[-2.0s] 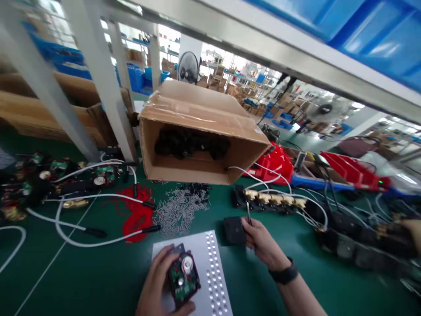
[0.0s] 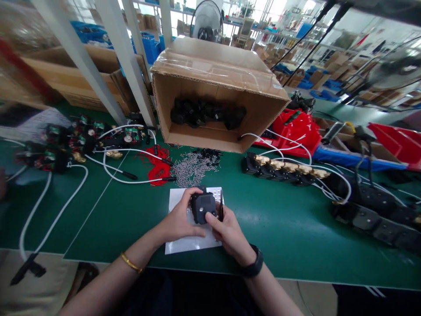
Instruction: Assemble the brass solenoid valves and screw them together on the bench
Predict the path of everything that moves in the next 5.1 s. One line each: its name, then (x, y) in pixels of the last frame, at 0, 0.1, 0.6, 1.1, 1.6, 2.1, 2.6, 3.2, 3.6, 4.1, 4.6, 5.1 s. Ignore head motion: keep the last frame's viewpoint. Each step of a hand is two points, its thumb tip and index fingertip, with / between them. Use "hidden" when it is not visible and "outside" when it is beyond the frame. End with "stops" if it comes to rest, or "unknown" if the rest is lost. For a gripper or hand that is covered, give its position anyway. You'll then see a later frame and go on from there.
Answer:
black valve actuator with brass fitting and white cable: (201, 206) (201, 204) (202, 205) (202, 205) (205, 206) (205, 202) (205, 202) (206, 202) (203, 201) (211, 210) (208, 215) (205, 211)
black plastic cover: (206, 208) (205, 207) (203, 208) (205, 204) (230, 206) (234, 200) (234, 200) (234, 200) (229, 201) (225, 209) (220, 212) (214, 209)
black tweezers: (222, 207) (222, 208) (218, 207) (225, 212) (233, 217) (242, 224) (237, 224) (235, 214) hidden hidden hidden hidden
left hand: (208, 226)/(201, 192) (199, 209)/(205, 190) (199, 193)/(203, 194) (210, 221)/(202, 191) (209, 217)/(204, 192) (209, 215)/(202, 191) (211, 216)/(203, 191) (211, 216)/(202, 190) (210, 215)/(198, 186) (217, 223)/(214, 193) (217, 230)/(212, 194) (217, 226)/(213, 195)
right hand: (207, 212)/(205, 205) (206, 213)/(205, 206) (201, 216)/(203, 204) (201, 220)/(213, 188) (227, 213)/(235, 195) (229, 217)/(222, 210) (217, 217)/(219, 214) (222, 212)/(223, 210) (226, 202)/(238, 190) (225, 211)/(219, 195) (223, 211)/(215, 197) (213, 218)/(216, 191)

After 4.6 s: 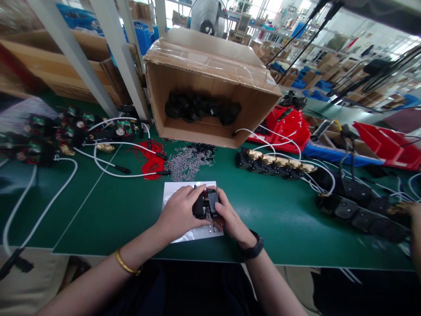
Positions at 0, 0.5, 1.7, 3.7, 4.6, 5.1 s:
black valve actuator with brass fitting and white cable: (201, 206) (199, 202) (197, 187) (198, 197) (197, 198) (196, 201)
black plastic cover: (213, 204) (208, 201) (197, 197) hidden hidden hidden
black tweezers: hidden hidden hidden (222, 167) (219, 181) (215, 193)
left hand: (210, 222)/(206, 187) (210, 218)/(207, 188) (121, 157)/(128, 158) (177, 194)/(175, 193) (184, 191)/(192, 193) (176, 194)/(182, 192)
right hand: (216, 202)/(209, 190) (206, 209)/(210, 184) (212, 200)/(201, 191) (215, 176)/(215, 174) (210, 189)/(208, 189) (212, 190)/(203, 187)

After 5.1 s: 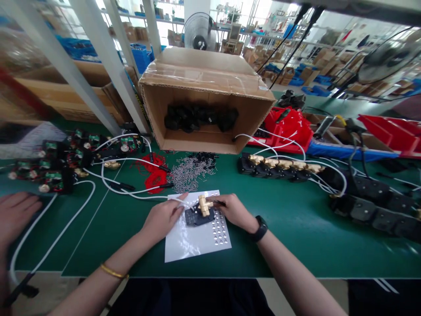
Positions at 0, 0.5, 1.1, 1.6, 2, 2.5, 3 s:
black tweezers: (218, 203) (219, 178) (221, 226) (221, 218) (217, 224) (214, 226) (218, 223)
left hand: (179, 206)/(185, 204) (165, 212)/(166, 216) (165, 227)/(164, 224) (190, 234)/(192, 234) (188, 228)/(190, 227) (188, 226)/(188, 225) (183, 225)/(182, 221)
right hand: (215, 200)/(206, 197) (213, 186)/(211, 187) (215, 224)/(213, 224) (216, 216)/(213, 218) (214, 223)/(211, 225) (215, 226)/(209, 228) (210, 231)/(212, 203)

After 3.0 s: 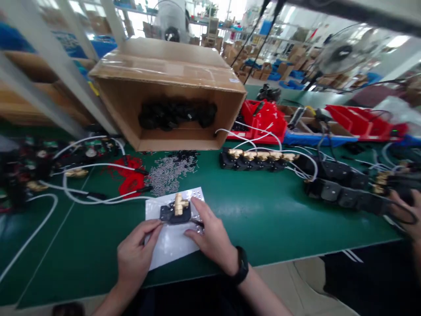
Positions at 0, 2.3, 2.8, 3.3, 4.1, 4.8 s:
black valve actuator with brass fitting and white cable: (176, 211) hidden (281, 178) stops
black valve actuator with brass fitting and white cable: (93, 151) (93, 151) (88, 140) outside (172, 222) (168, 232)
black tweezers: (197, 223) hidden hidden hidden (192, 223) (223, 212)
left hand: (160, 231)/(159, 226) (68, 148)/(53, 151) (88, 135)/(52, 127) unknown

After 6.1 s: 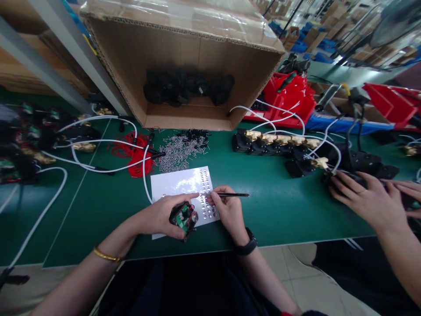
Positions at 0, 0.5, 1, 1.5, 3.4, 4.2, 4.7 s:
black valve actuator with brass fitting and white cable: (184, 219) (181, 194) (184, 194) (184, 193) hidden (193, 197) (188, 199)
black plastic cover: hidden hidden hidden hidden (219, 146) (199, 197) (195, 196)
black tweezers: (228, 195) (217, 191) (218, 194) (216, 196) (232, 146) hidden hidden
left hand: (187, 238)/(198, 197) (191, 210)/(175, 183) (192, 209)/(178, 182) (193, 208)/(178, 181) unknown
right hand: (212, 193)/(213, 195) (209, 192)/(211, 193) (205, 193)/(209, 194) (204, 194)/(207, 195) (216, 154)/(222, 141) (198, 201)/(195, 180) (195, 197)/(194, 180)

